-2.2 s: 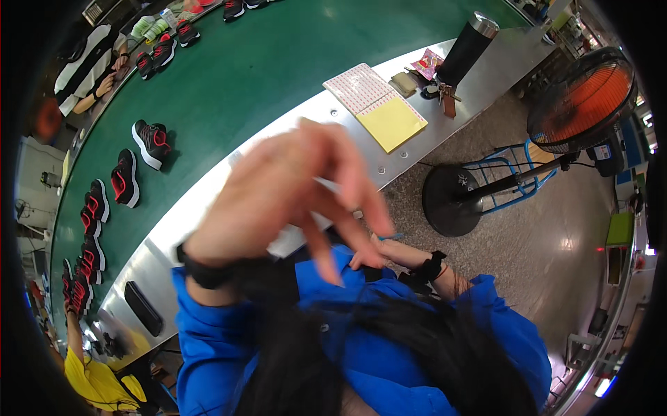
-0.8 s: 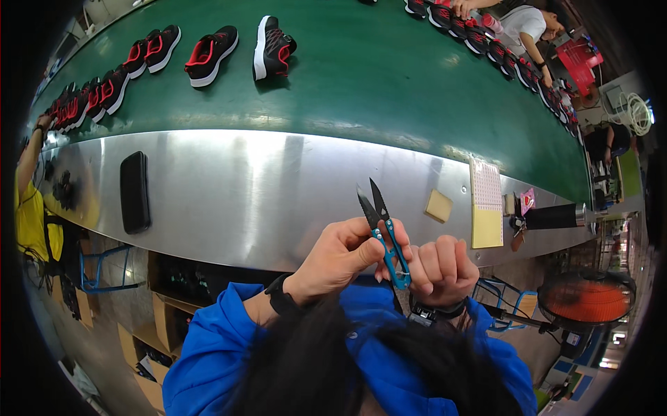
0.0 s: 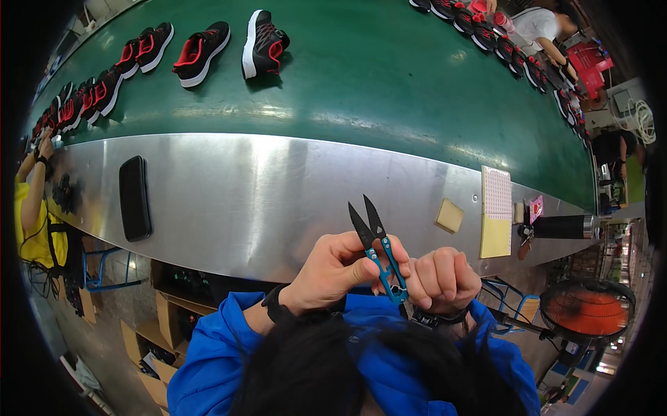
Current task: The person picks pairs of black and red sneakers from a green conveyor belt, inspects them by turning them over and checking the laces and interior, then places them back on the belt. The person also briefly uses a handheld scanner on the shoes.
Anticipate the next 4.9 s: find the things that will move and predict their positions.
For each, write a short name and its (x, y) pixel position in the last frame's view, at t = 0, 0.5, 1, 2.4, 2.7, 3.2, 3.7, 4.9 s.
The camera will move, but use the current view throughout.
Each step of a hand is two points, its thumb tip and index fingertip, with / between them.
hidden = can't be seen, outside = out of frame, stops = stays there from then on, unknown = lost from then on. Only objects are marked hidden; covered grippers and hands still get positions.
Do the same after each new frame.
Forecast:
blue-handled thread snips: (380, 251) (343, 184) (525, 210) stops
black and red sneaker: outside outside outside outside outside outside outside (366, 59)
black and red sneaker: hidden hidden hidden outside outside outside outside (334, 52)
left hand: (374, 264)/(396, 259) (340, 174)/(363, 176) (494, 207)/(488, 197) (386, 210)/(391, 214) (376, 173)/(381, 178) (348, 90)/(353, 93) (368, 102)/(371, 104) (305, 63)/(291, 70)
right hand: (471, 253)/(451, 295) (534, 266)/(528, 248) (531, 273)/(529, 268) (500, 198)/(514, 192) (459, 131)/(452, 120) (358, 9)/(368, 2) (366, 5)/outside (355, 79)/(365, 81)

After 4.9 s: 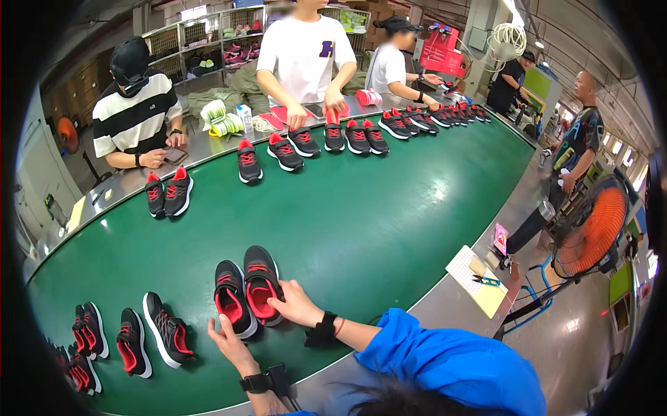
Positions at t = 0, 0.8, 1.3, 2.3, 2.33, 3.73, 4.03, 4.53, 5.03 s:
black and red sneaker: (263, 284) (263, 272) (256, 271) (265, 262) (264, 264) (265, 272) (268, 265) (179, 296) (180, 299)
black and red sneaker: (233, 297) (237, 286) (218, 290) (222, 282) (220, 284) (240, 284) (240, 282) (165, 322) (164, 324)
left hand: (219, 316)/(214, 318) (233, 319)/(245, 305) (224, 324)/(221, 305) (236, 325)/(201, 306) (237, 325)/(202, 308) (241, 313)/(243, 310) (237, 317)/(239, 316) (249, 314)/(251, 313) (264, 308)/(270, 307)
right hand: (267, 299)/(277, 287) (282, 278)/(269, 284) (280, 288)/(266, 273) (280, 295)/(285, 257) (279, 295)/(284, 259) (275, 302)/(261, 285) (257, 314)/(248, 295) (180, 321)/(169, 297) (239, 172)/(255, 171)

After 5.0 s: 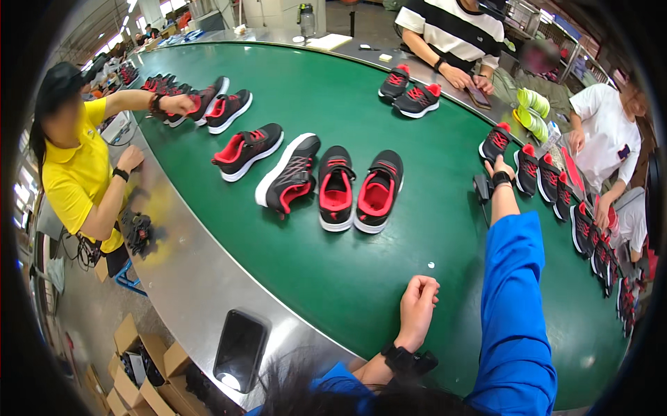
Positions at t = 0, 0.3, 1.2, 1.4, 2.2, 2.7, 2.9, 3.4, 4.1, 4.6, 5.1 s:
black and red sneaker: (495, 142) (490, 145) (496, 165) (492, 241) (497, 334) (487, 408) outside (460, 413) (449, 411) (468, 259) (451, 260)
black and red sneaker: (525, 170) (519, 165) (519, 163) (500, 195) (468, 302) (431, 395) outside (419, 407) (422, 404) (436, 236) (415, 230)
left hand: (431, 280)/(435, 284) (429, 284)/(432, 290) (439, 289)/(440, 293) (418, 281)/(414, 273) (457, 322)/(461, 296) outside/(424, 397) outside outside outside (482, 356)/(496, 338) (497, 342)/(492, 348)
right hand: (495, 155)/(503, 168) (498, 159)/(511, 172) (510, 184)/(517, 178) (529, 227)/(530, 211) (500, 352)/(493, 341) outside/(513, 414) outside outside outside outside/(483, 405) (544, 228)/(545, 220)

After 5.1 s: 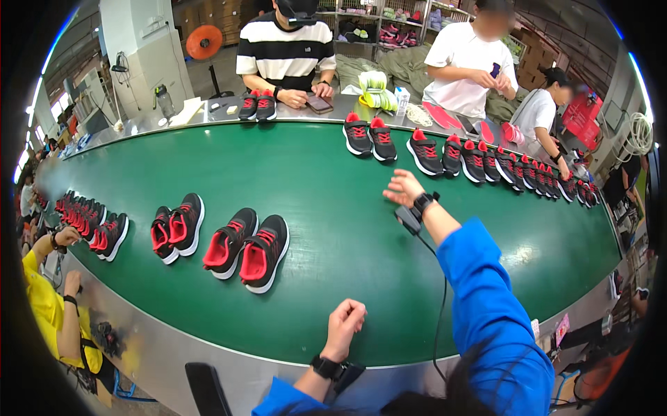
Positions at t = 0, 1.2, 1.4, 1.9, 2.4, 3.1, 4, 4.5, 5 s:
black and red sneaker: (357, 136) (445, 406) (432, 400) (437, 394) (449, 396) (446, 399) (431, 395) (439, 409) (440, 406)
black and red sneaker: (382, 140) (391, 373) (392, 392) (388, 390) (388, 394) (391, 410) (404, 402) (396, 406) (398, 403)
left hand: (366, 306)/(367, 313) (371, 365)/(367, 346) (376, 402)/(367, 381) (379, 410)/(375, 384) outside/(366, 395) outside/(361, 407) outside outside outside
right hand: (394, 180)/(398, 172) (447, 365)/(430, 351) (442, 376)/(431, 353) (440, 399)/(441, 376) (456, 396)/(449, 373) (444, 405)/(462, 375) (446, 348)/(427, 348) (451, 386)/(447, 380) (456, 387)/(446, 375)

